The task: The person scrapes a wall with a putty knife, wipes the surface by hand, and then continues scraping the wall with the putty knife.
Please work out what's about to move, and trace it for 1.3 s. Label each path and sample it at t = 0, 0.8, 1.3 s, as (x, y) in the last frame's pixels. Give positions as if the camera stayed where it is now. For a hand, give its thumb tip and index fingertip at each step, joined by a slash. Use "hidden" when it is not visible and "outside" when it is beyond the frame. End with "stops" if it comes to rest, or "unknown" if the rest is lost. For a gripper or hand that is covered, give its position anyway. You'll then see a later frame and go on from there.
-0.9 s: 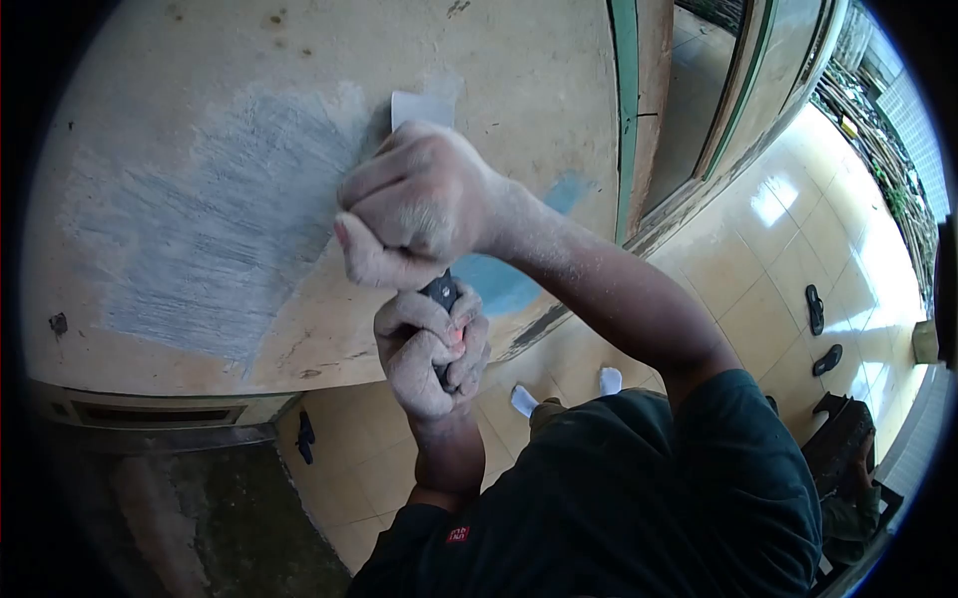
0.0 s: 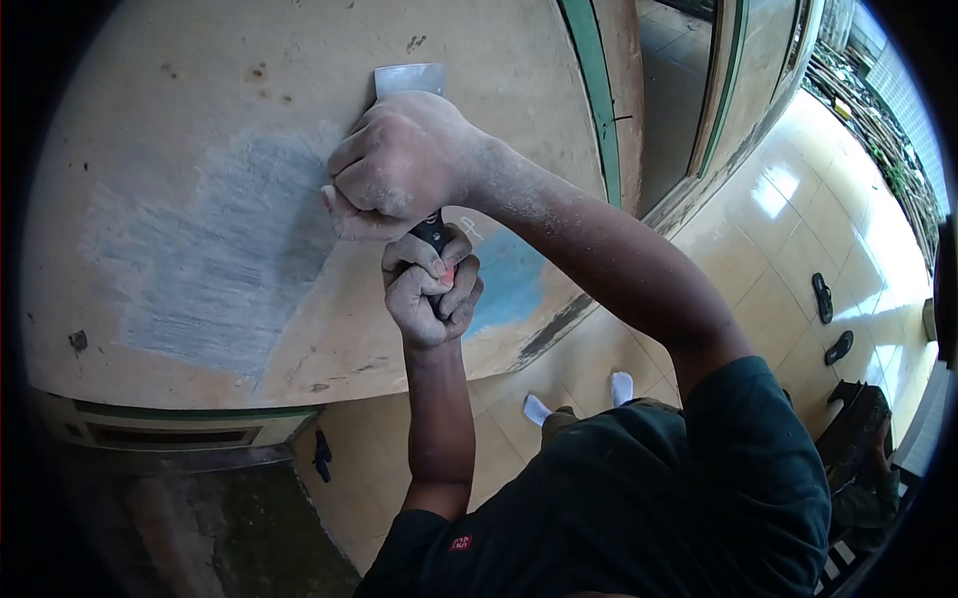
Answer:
putty knife with black and red handle: (427, 218) (570, 372) (452, 347)
left hand: (437, 283)/(429, 275) (557, 422)/(564, 419) (474, 420)/(477, 413)
right hand: (333, 192)/(397, 186) (609, 352)/(621, 381) (444, 350)/(457, 342)

